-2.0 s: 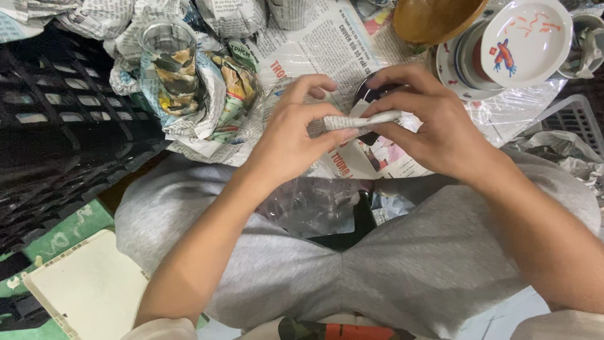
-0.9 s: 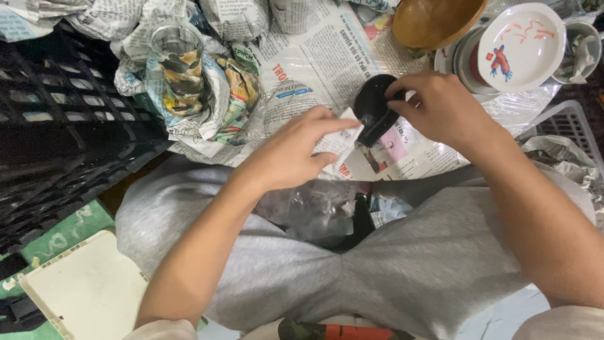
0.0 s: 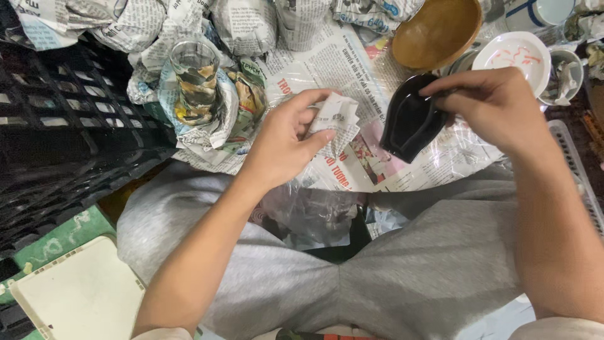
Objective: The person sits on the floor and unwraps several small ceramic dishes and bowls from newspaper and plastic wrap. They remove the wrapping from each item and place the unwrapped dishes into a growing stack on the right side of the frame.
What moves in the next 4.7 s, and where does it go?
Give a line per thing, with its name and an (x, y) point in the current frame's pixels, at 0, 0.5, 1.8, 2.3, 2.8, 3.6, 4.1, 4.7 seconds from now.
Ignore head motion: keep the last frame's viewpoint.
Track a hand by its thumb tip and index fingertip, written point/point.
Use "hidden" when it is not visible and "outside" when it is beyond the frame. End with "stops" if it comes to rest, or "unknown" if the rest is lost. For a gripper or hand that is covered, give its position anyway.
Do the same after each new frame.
small folded newspaper piece: (334, 123) (332, 107) hidden hidden hidden hidden hidden hidden
glossy black dish: (413, 117) (395, 131) hidden hidden hidden outside stops
newspaper sheet with large blue headline: (294, 112) (294, 112) (294, 112) (294, 112) (301, 124) (323, 120) (351, 115) (341, 113)
left hand: (332, 134)/(337, 93) (330, 115)/(330, 89) (364, 157)/(370, 134) (330, 158)/(337, 133) (297, 154)/(283, 135) (330, 146)/(308, 93) (347, 132)/(321, 71) (328, 110)/(334, 92)
right hand: (445, 102)/(428, 87) (426, 114)/(409, 102) unknown

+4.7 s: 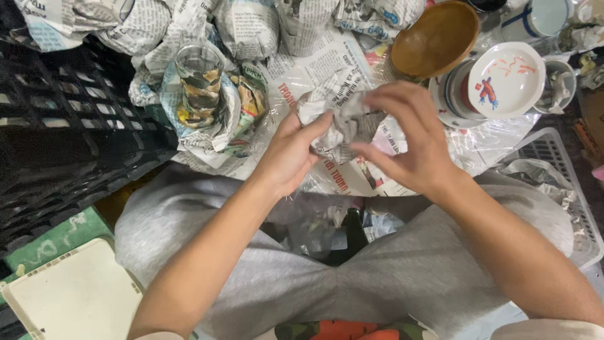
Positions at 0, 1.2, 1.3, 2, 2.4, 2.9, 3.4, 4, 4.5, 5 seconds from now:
newspaper sheet with large blue headline: (342, 118) (349, 137) (357, 135) (356, 125) (338, 94) (349, 88) (341, 84) (335, 85) (316, 85) (346, 84)
small white bowl: hidden hidden hidden hidden (342, 117) (337, 118) (345, 121) (336, 119) (322, 119) (342, 126)
left hand: (326, 114)/(333, 96) (338, 113)/(337, 111) (350, 128)/(332, 117) (350, 156)/(354, 136) (341, 130)/(342, 116) (335, 127)/(337, 113) (317, 103)/(337, 107) (323, 115)/(333, 112) (316, 112)/(324, 106) (332, 128)/(335, 105)
right hand: (349, 147)/(366, 99) (384, 116)/(391, 102) (395, 105)/(403, 90) (399, 83)/(403, 58) (370, 120)/(378, 101) (386, 97)/(409, 80) (352, 138)/(367, 105) (356, 147)/(359, 135) (368, 190)/(363, 176) (369, 135)/(378, 103)

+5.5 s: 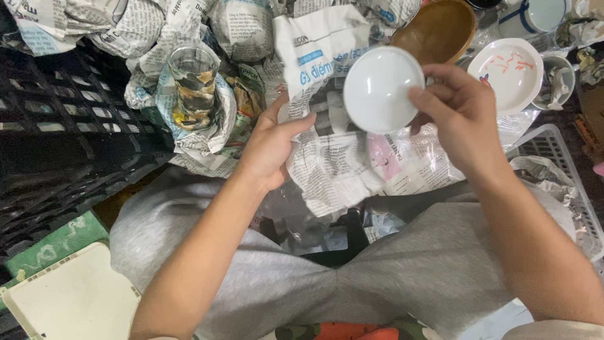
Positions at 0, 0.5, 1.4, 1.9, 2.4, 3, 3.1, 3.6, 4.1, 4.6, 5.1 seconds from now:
newspaper sheet with large blue headline: (326, 113) (350, 157) (358, 173) (343, 132) (349, 116) (356, 156) (368, 164) (375, 202) (371, 197) (386, 145) (361, 150)
small white bowl: (383, 90) (495, 1) outside (500, 0) outside stops
left hand: (314, 115)/(313, 86) (338, 154)/(357, 128) (342, 175)/(369, 147) (337, 141)/(334, 108) (331, 127)/(325, 96) (323, 140)/(337, 103) (319, 144)/(339, 119) (345, 205)/(366, 193) (331, 184)/(363, 179) (334, 153)/(363, 130) (335, 141)/(344, 116)
right hand: (414, 90)/(414, 71) (531, 7)/(520, 8) (502, 2)/outside (499, 21)/(508, 4) (388, 144)/(421, 43) (419, 128)/(406, 104) (413, 131)/(408, 114) (396, 143)/(374, 137) (410, 131)/(394, 101) (405, 126)/(411, 72) (410, 188)/(382, 171)

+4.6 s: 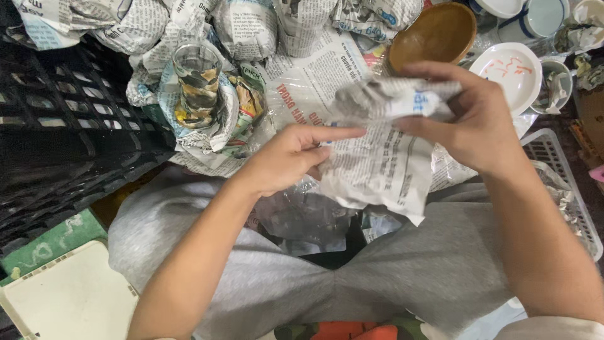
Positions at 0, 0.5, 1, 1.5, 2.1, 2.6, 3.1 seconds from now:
newspaper sheet with large blue headline: (385, 146) (361, 151) (365, 149) (353, 122) (366, 111) (376, 143) (405, 159)
left hand: (334, 154)/(363, 132) (335, 142)/(344, 118) (337, 150)/(337, 86) (323, 120)/(327, 88) (346, 140)/(353, 108) (352, 154)/(362, 114) (372, 153)/(379, 131)
right hand: (404, 128)/(410, 76) (409, 188)/(382, 172) (386, 160)/(372, 141) (413, 145)/(371, 120) (380, 126)/(389, 83) (396, 159)/(380, 141) (409, 164)/(407, 142)

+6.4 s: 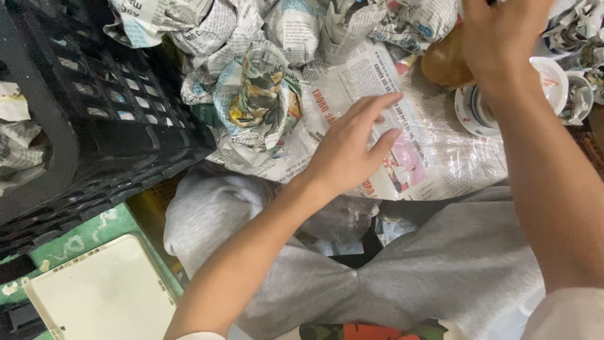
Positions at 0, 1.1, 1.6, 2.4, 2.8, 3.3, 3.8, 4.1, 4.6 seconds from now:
torn newspaper wrapper with dense print: hidden (381, 98) (400, 103) (402, 124) (407, 136) (417, 132) (408, 135) (416, 135) (426, 127)
left hand: (401, 134)/(400, 93) (391, 112)/(389, 99) (397, 126)/(386, 91) (396, 143)/(390, 92) (390, 126)/(387, 96) (398, 127)/(388, 95) (387, 115)/(377, 93) (371, 100)/(382, 99) (384, 116)/(375, 98)
right hand: outside (418, 122)/(414, 110) (424, 131)/(447, 79) (442, 111)/(444, 98) (451, 107)/(451, 88) (456, 100)/(445, 95) (414, 140)/(414, 114) (433, 139)/(430, 119) (453, 144)/(444, 120)

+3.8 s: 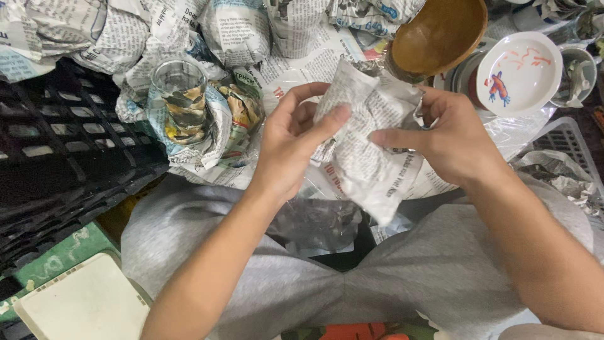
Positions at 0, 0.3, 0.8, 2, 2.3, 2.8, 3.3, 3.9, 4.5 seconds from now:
torn newspaper wrapper with dense print: (370, 134) (379, 133) (390, 123) (344, 140) (336, 123) (326, 114) (321, 128) (339, 141) (363, 172)
small clear shot glass: hidden hidden hidden (371, 129) (368, 121) (378, 98) (379, 55) stops
left hand: (340, 116)/(333, 90) (323, 100)/(341, 96) (338, 118)/(335, 94) (336, 119)/(350, 121) (326, 107)/(332, 102) (338, 125)/(320, 90) (311, 124)/(296, 87) (312, 125)/(313, 94) (310, 139)/(328, 122)
right hand: (377, 139)/(378, 109) (400, 136)/(396, 112) (422, 139)/(413, 113) (375, 139)/(379, 118) (384, 134)/(388, 117) (396, 103)/(396, 94) (394, 78)/(390, 65) (349, 144)/(379, 68) (445, 129)/(427, 111)

